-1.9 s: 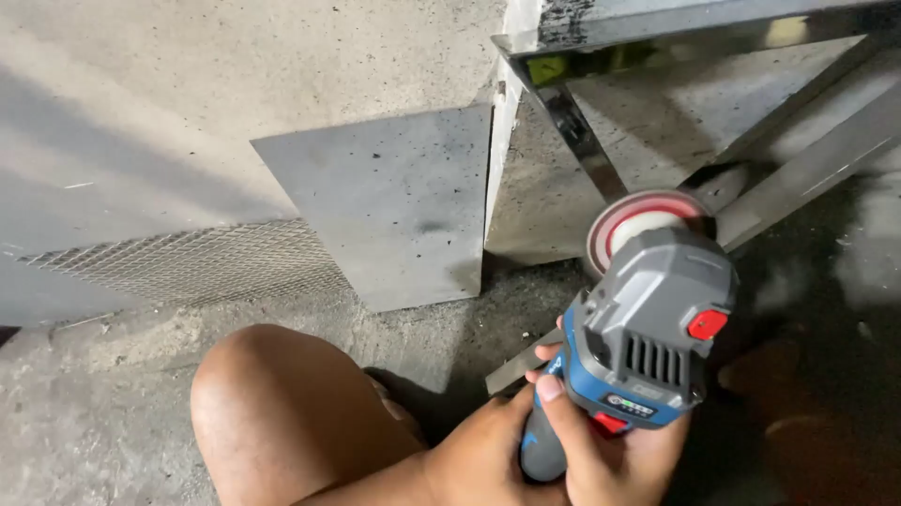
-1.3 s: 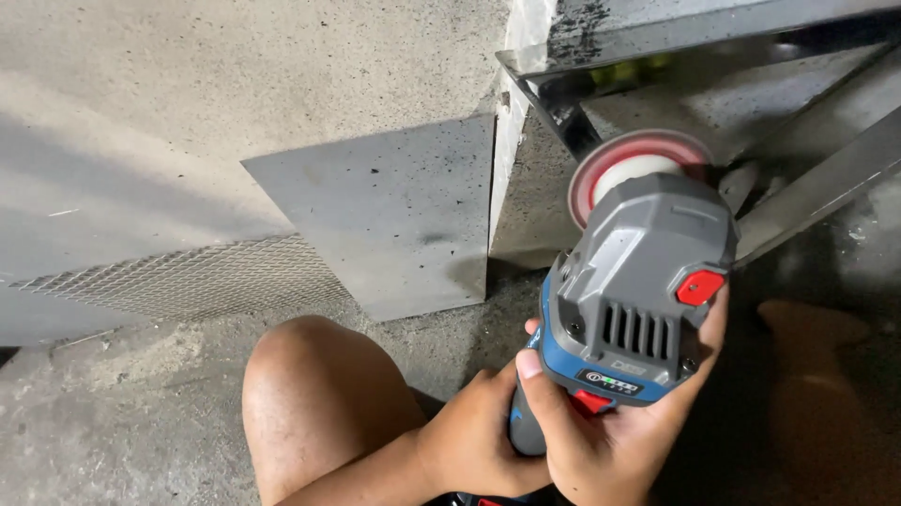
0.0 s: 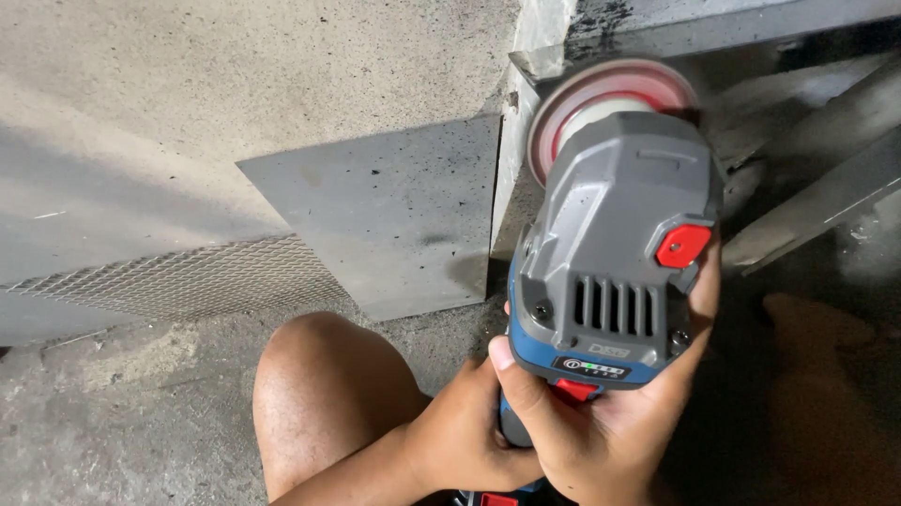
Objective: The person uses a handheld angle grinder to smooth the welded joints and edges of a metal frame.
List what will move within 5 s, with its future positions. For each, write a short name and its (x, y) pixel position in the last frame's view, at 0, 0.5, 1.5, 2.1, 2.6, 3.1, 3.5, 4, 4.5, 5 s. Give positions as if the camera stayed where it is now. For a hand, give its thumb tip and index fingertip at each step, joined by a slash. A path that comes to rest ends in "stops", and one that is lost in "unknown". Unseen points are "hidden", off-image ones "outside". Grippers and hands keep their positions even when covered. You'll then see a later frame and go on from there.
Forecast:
blue and gray cordless angle grinder: (605, 270) (624, 280) (631, 288) (614, 266) (639, 280) (623, 270) (639, 281) (641, 306) (611, 311) (615, 295)
left hand: (548, 447)/(557, 379) (559, 459)/(560, 379) (563, 464)/(559, 391) (560, 446)/(557, 365) (563, 457)/(554, 387) (563, 449)/(566, 355) (564, 456)/(560, 378) (571, 480)/(566, 403) (529, 495)/(531, 425) (515, 467)/(518, 414)
right hand: (508, 359)/(694, 244) (521, 368)/(702, 262) (526, 374)/(707, 269) (513, 356)/(704, 235) (533, 366)/(723, 257) (517, 361)/(706, 241) (531, 366)/(717, 259) (547, 383)/(707, 293) (621, 389)/(587, 299) (613, 374)/(597, 280)

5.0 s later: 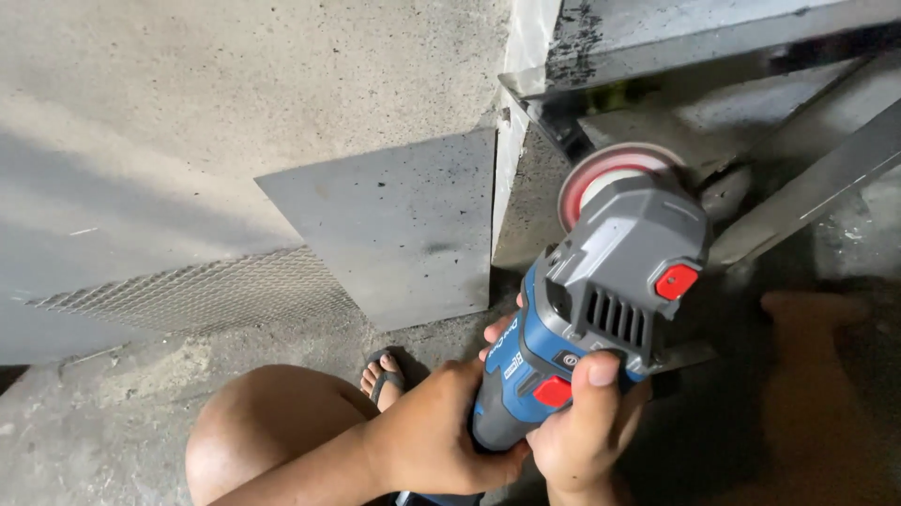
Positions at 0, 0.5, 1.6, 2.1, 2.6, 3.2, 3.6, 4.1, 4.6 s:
blue and gray cordless angle grinder: (598, 292) (593, 297) (605, 274) (583, 256) (598, 278) (597, 261) (607, 273) (593, 261) (609, 269)
left hand: (512, 459)/(514, 409) (507, 452)/(516, 394) (522, 444)/(520, 383) (517, 427)/(508, 372) (519, 448)/(516, 391) (523, 435)/(518, 374) (523, 446)/(519, 383) (524, 435)/(516, 373) (527, 443)/(523, 384)
right hand: (596, 360)/(582, 278) (577, 366)/(588, 282) (614, 333)/(584, 255) (578, 324)/(575, 239) (608, 336)/(570, 260) (604, 325)/(572, 240) (614, 334)/(583, 250) (597, 325)/(572, 240) (612, 330)/(581, 251)

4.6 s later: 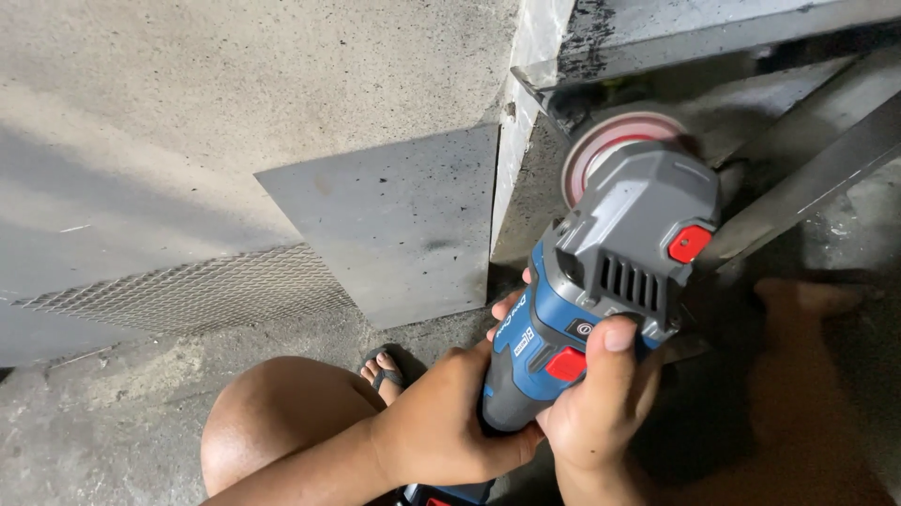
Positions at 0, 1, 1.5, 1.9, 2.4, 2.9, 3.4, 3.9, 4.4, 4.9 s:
blue and gray cordless angle grinder: (610, 267) (616, 253) (621, 256) (624, 249) (633, 262) (624, 252) (635, 260) (598, 244) stops
left hand: (528, 440)/(524, 382) (528, 434)/(521, 373) (531, 433)/(519, 377) (534, 429)/(526, 367) (534, 435)/(524, 383) (532, 431)/(525, 361) (534, 439)/(521, 384) (513, 430)/(507, 363) (515, 437)/(503, 376) (511, 434)/(505, 372)
right hand: (615, 326)/(582, 250) (623, 316)/(586, 239) (639, 318)/(582, 244) (638, 310)/(591, 230) (656, 323)/(591, 247) (642, 317)/(587, 237) (664, 325)/(582, 253) (603, 313)/(562, 227) (603, 323)/(566, 237) (600, 320)/(568, 232)

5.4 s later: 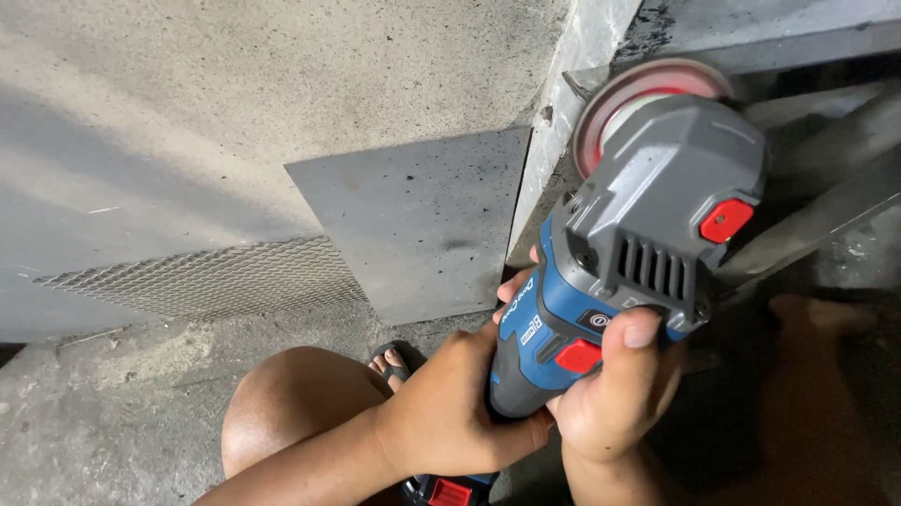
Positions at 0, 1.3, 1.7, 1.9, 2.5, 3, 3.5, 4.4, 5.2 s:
blue and gray cordless angle grinder: (633, 250) (636, 262) (630, 252) (634, 258) (644, 242) (684, 297) (651, 255) (639, 254) (704, 257)
left hand: (537, 426)/(534, 362) (544, 439)/(542, 375) (542, 433)/(538, 368) (544, 434)/(537, 373) (553, 424)/(548, 357) (559, 456)/(553, 390) (561, 441)/(561, 374) (582, 437)/(578, 369) (651, 450)/(635, 357)
right hand: (638, 320)/(596, 230) (642, 336)/(611, 241) (631, 326)/(607, 227) (633, 327)/(612, 232) (654, 316)/(616, 213) (708, 381)/(634, 273) (649, 326)/(652, 227) (632, 343)/(651, 240) (612, 342)/(830, 224)

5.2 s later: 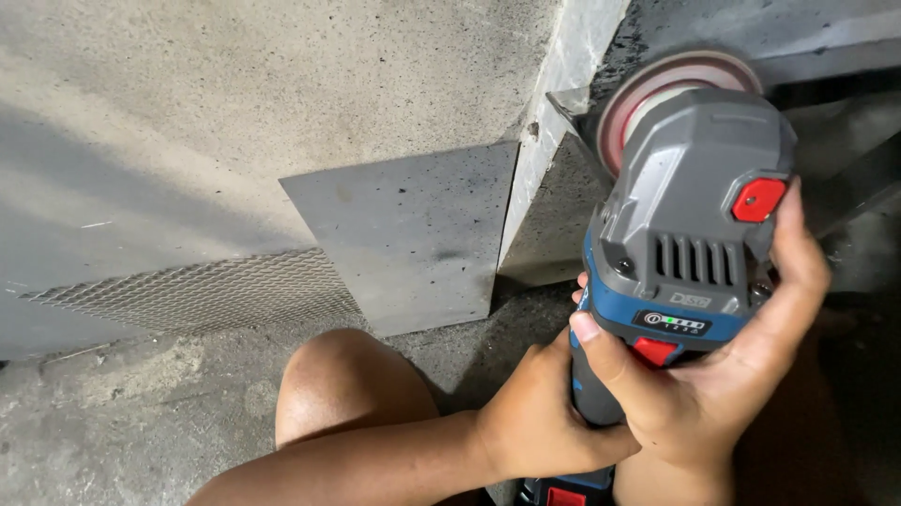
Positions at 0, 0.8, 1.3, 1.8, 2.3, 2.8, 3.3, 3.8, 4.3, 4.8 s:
blue and gray cordless angle grinder: (676, 239) (684, 243) (670, 249) (666, 249) (653, 251) (643, 255) (729, 307) (712, 304) (679, 271) (685, 282)
left hand: (634, 429)/(617, 341) (635, 428)/(624, 340) (628, 427)/(616, 341) (627, 423)/(618, 343) (625, 422)/(617, 346) (620, 422)/(624, 359) (628, 452)/(627, 372) (606, 456)/(605, 395) (593, 441)/(588, 379) (592, 443)/(583, 382)
right hand: (589, 325)/(786, 201) (591, 335)/(795, 205) (582, 340)/(773, 213) (578, 337)/(767, 215) (573, 341)/(754, 209) (570, 345)/(735, 211) (643, 369)/(827, 287) (618, 359)/(828, 294) (594, 329)/(799, 245) (601, 337)/(789, 256)

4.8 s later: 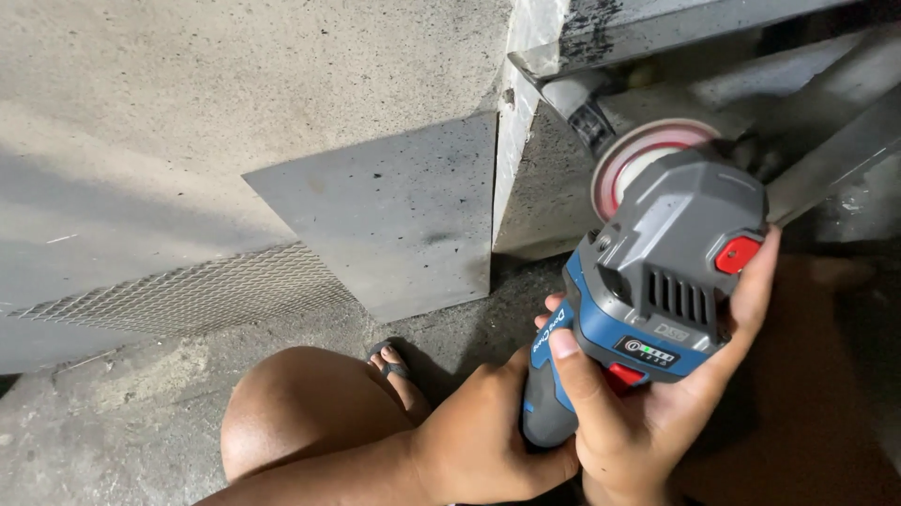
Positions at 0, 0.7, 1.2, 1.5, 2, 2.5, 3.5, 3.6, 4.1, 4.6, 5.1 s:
blue and gray cordless angle grinder: (656, 275) (640, 258) (658, 269) (638, 250) (651, 263) (649, 254) (649, 252) (653, 249) (669, 273) (653, 266) (685, 293)
left hand: (570, 451)/(561, 386) (561, 444)/(554, 372) (560, 459)/(548, 391) (553, 448)/(541, 379) (553, 453)/(540, 386) (552, 451)/(540, 386) (549, 450)/(543, 376) (552, 447)/(542, 382) (556, 458)/(533, 391) (553, 449)/(534, 391) (558, 468)/(548, 397)
right hand: (567, 343)/(761, 244) (541, 333)/(759, 209) (558, 336)/(770, 242) (535, 326)/(759, 209) (551, 337)/(756, 235) (547, 330)/(770, 224) (548, 330)/(771, 220) (550, 331)/(776, 216) (575, 338)/(768, 255) (557, 341)/(760, 238) (586, 355)/(800, 284)

